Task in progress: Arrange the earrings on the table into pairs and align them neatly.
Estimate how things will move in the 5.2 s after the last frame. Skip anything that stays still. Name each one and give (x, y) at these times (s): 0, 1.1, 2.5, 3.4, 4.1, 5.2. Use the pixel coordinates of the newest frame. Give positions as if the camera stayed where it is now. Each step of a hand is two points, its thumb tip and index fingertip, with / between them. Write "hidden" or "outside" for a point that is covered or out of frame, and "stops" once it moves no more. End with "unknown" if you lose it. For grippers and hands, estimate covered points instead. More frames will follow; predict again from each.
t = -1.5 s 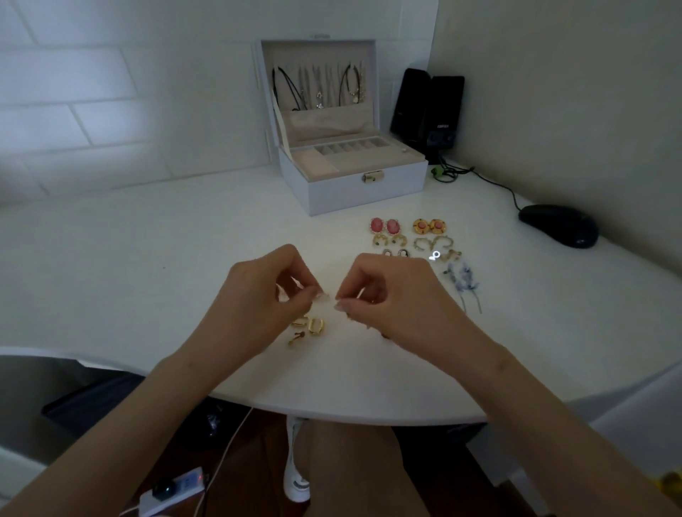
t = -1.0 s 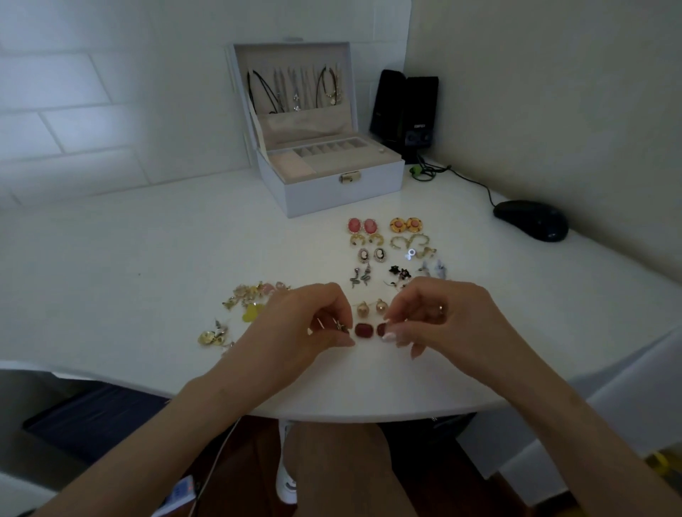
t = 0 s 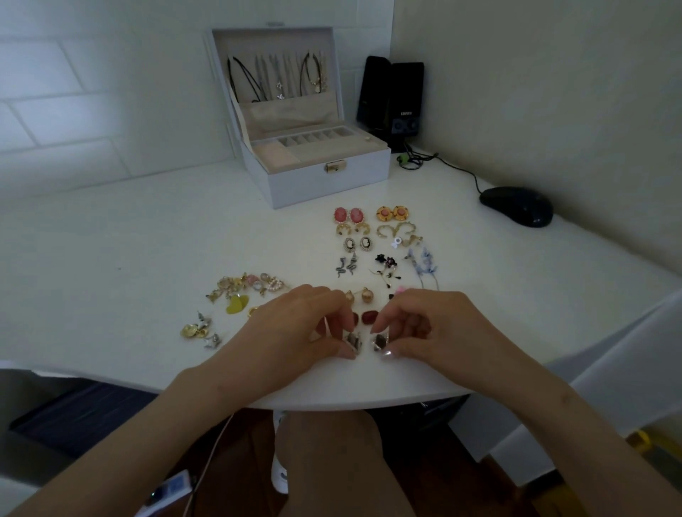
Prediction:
pearl heart earring: (275, 284) (275, 284) (275, 284) hidden (275, 269) (284, 266)
left hand: (364, 353)/(352, 334) (358, 335)/(355, 323) (206, 287)/(206, 285) (218, 289)/(227, 273) (214, 285)/(209, 282) (202, 256)/(217, 253)
right hand: (380, 355)/(372, 337) (370, 338)/(369, 326) (278, 283)/(277, 278) (275, 292)/(268, 279) (280, 279)/(255, 266) (284, 265)/(268, 264)

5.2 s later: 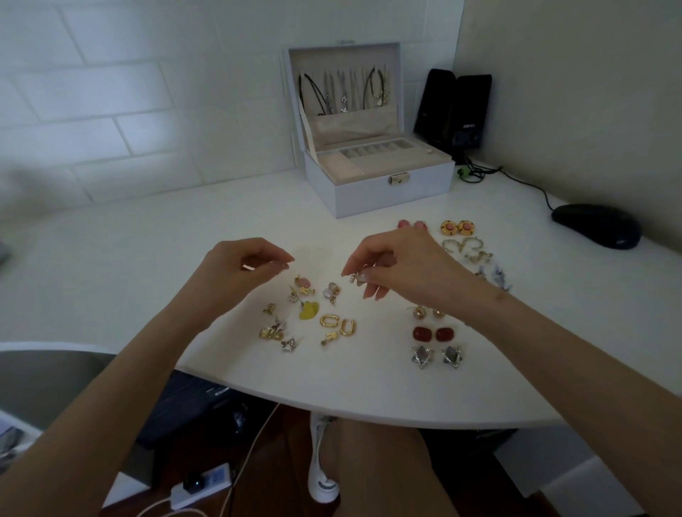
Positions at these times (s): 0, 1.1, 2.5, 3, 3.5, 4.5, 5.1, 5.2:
pearl heart earring: hidden (298, 276) hidden hidden (509, 334) (486, 359) (481, 355) (480, 356)
pearl heart earring: (359, 277) (362, 275) (476, 307) (515, 322) (558, 338) (527, 365) (514, 352) (515, 353)
left hand: (280, 262)/(294, 260) (298, 264)/(315, 265) (447, 299)/(444, 289) (509, 307)/(500, 303) (534, 327)/(511, 316) (515, 349)/(500, 333) (495, 325)/(486, 315) (490, 333)/(486, 323)
right hand: (359, 275)/(345, 274) (366, 282)/(350, 270) (481, 309)/(470, 297) (531, 317)/(524, 292) (542, 324)/(543, 315) (523, 362)/(515, 344) (516, 342)/(506, 317) (519, 340)/(512, 321)

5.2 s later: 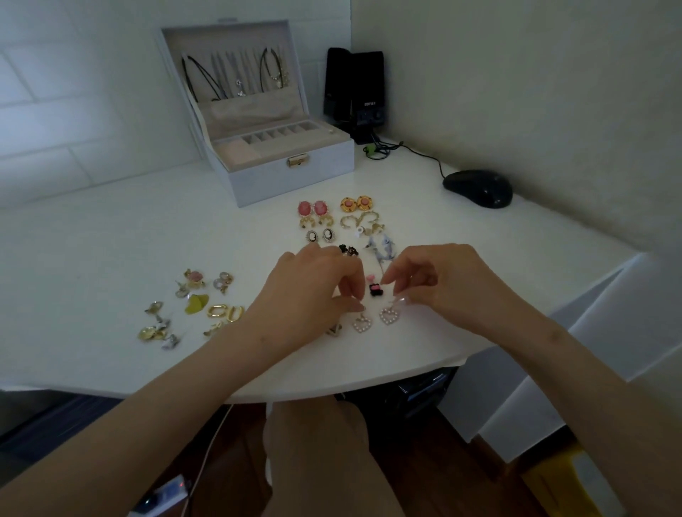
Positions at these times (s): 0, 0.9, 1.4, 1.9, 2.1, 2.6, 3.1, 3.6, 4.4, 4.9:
pink and gold drop earring: (194, 276) (194, 276) (194, 276) hidden hidden hidden hidden (160, 241) (228, 243) (323, 257)
pink and gold drop earring: (148, 334) (148, 334) (148, 334) (148, 334) (148, 334) (148, 334) (167, 290) (186, 245) (254, 260) (336, 260)
left hand: (367, 299)/(363, 290) (328, 287)/(319, 284) (187, 276)/(187, 269) (188, 267)/(180, 264) (205, 272)/(192, 270) (169, 249)/(171, 243) (158, 245)/(161, 244) (160, 232)/(156, 234) (232, 241)/(236, 234) (326, 261)/(325, 250)
right hand: (395, 301)/(381, 285) (353, 279)/(349, 275) (255, 269)/(249, 267) (205, 264)/(202, 262) (201, 264)/(196, 261) (147, 324)/(127, 324) (146, 334)/(140, 330) (187, 245)/(187, 238) (248, 271)/(246, 256) (340, 273)/(335, 258)

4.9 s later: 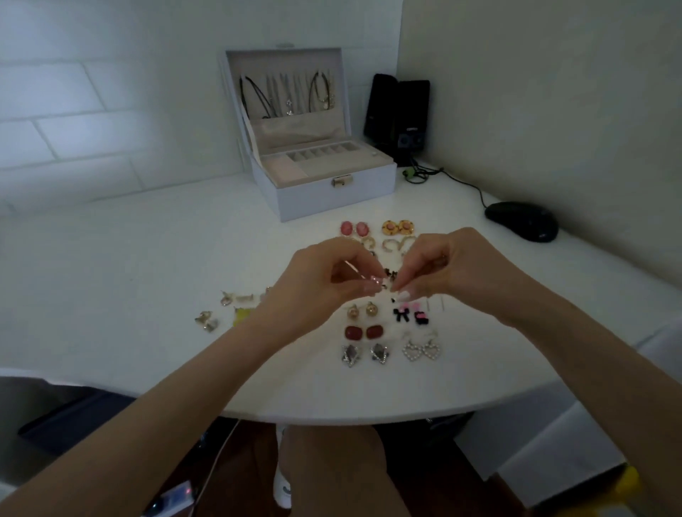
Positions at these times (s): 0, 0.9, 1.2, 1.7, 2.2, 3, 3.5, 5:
pink and gold drop earring: (378, 284) (455, 336) (452, 330) stops
pink and gold drop earring: (393, 288) (471, 331) (472, 328) (468, 329) stops
yellow heart earring: (241, 318) (241, 318) (241, 318) (241, 318) (241, 318) (241, 318) (241, 318) (277, 258)
yellow heart earring: (246, 312) (246, 312) (246, 312) (246, 312) (246, 312) (246, 312) (246, 312) (308, 246)
crystal stud earring: (272, 292) (272, 292) (272, 292) (272, 292) (272, 292) (272, 292) (280, 293) (290, 297)
left hand: (380, 287)/(380, 277) (464, 324)/(462, 315) (454, 297)/(452, 290) (475, 322)/(455, 312) (456, 297)/(450, 294) (261, 290)/(254, 281) (275, 282)/(265, 276) (282, 250)/(283, 252)
right hand: (395, 300)/(393, 286) (470, 343)/(474, 312) (478, 315)/(475, 302) (467, 322)/(464, 309) (462, 306)/(460, 292) (280, 284)/(260, 282) (270, 295)/(275, 286) (303, 247)/(303, 242)

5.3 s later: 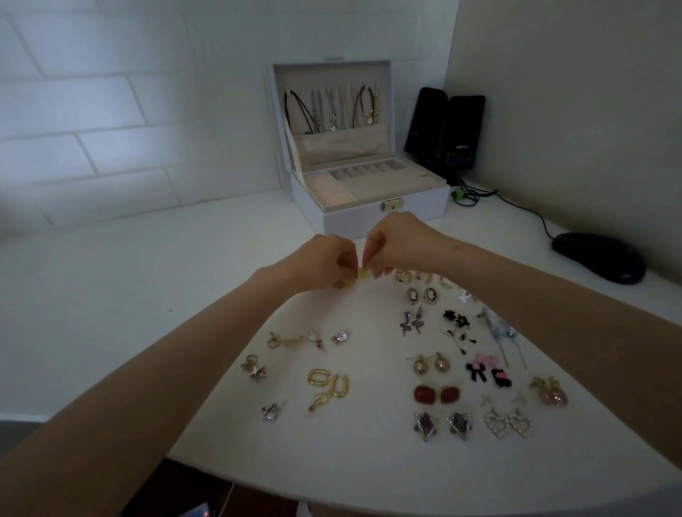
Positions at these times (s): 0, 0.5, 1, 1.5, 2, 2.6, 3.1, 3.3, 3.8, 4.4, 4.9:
yellow heart earring: (362, 273) (366, 271) (366, 281) (370, 285) stops
crystal stud earring: (315, 338) (315, 338) (315, 338) (315, 338) (315, 338) (317, 337) (332, 322) (338, 316) (353, 301) stops
crystal stud earring: (340, 337) (340, 337) (340, 337) (340, 337) (340, 337) (340, 338) hidden hidden hidden (379, 302) hidden
gold rectangular hoop earring: (319, 376) (319, 376) (319, 376) (319, 376) (319, 376) (319, 376) (319, 376) (319, 376) (319, 376) (326, 375) (349, 334)
gold rectangular hoop earring: (339, 386) (339, 386) (339, 386) (339, 386) (339, 386) (339, 386) (339, 386) (339, 386) (339, 386) (361, 360) (377, 341)
left hand: (352, 274)/(354, 274) (350, 277)/(352, 268) (347, 278)/(345, 269) (346, 286)/(338, 279) (352, 280)/(355, 277) (324, 342)/(321, 324) (346, 316)/(335, 310) (359, 303)/(350, 297) (352, 295)/(342, 284) (336, 372)/(333, 352) (354, 331)/(345, 318)
right hand: (366, 273)/(364, 268) (362, 276)/(365, 271) (358, 283)/(359, 276) (361, 288)/(362, 280) (367, 287)/(365, 280) (331, 342)/(329, 327) (353, 319)/(364, 305) (361, 307)/(373, 293) (353, 317)/(358, 302) (329, 378)/(333, 361) (359, 333)/(365, 322)

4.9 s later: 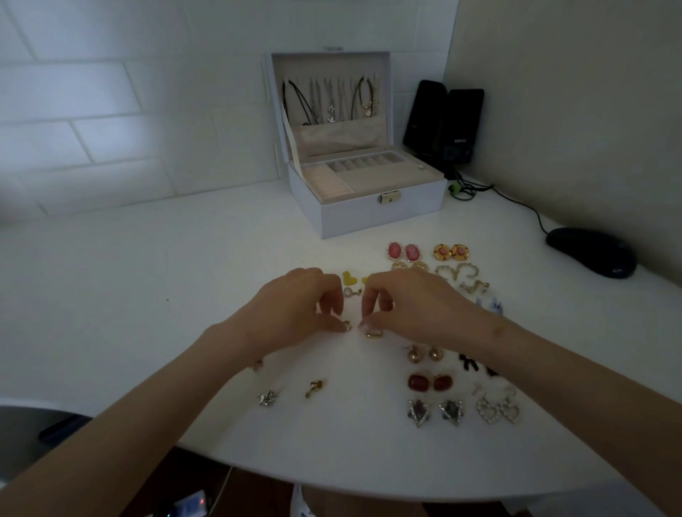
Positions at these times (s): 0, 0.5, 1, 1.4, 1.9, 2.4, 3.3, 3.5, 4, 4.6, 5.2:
gold rectangular hoop earring: (345, 324) (355, 320) (354, 314) (353, 309) (353, 309) (353, 309) (353, 309) (353, 309) (353, 309) hidden hidden
gold rectangular hoop earring: (373, 332) (376, 314) (374, 306) hidden hidden hidden hidden hidden (372, 308) hidden hidden
small gold drop earring: (314, 388) (314, 388) (314, 388) (314, 388) (314, 388) (314, 388) (324, 357) (326, 350) (343, 340) (351, 327) (357, 327)
small gold drop earring: (290, 330) (290, 330) (290, 330) (290, 330) (293, 329) (309, 333) (350, 313) (367, 316) (381, 324) stops
left hand: (350, 322)/(342, 308) (365, 321)/(359, 298) (372, 305)/(350, 301) (320, 281)/(312, 269) (279, 325)/(277, 316) (267, 313)/(262, 314) (335, 360)/(329, 354) (334, 334)/(335, 334) (348, 335)/(357, 332) (363, 324)/(365, 323) (357, 313)/(361, 309)
right hand: (355, 323)/(361, 313) (364, 317)/(367, 300) (369, 307)/(370, 302) (343, 307)/(350, 301) (288, 325)/(287, 319) (310, 323)/(293, 324) (354, 310)/(332, 310) (364, 314)/(355, 313) (381, 322)/(371, 315) (372, 329)/(374, 325) (385, 311)/(369, 313)

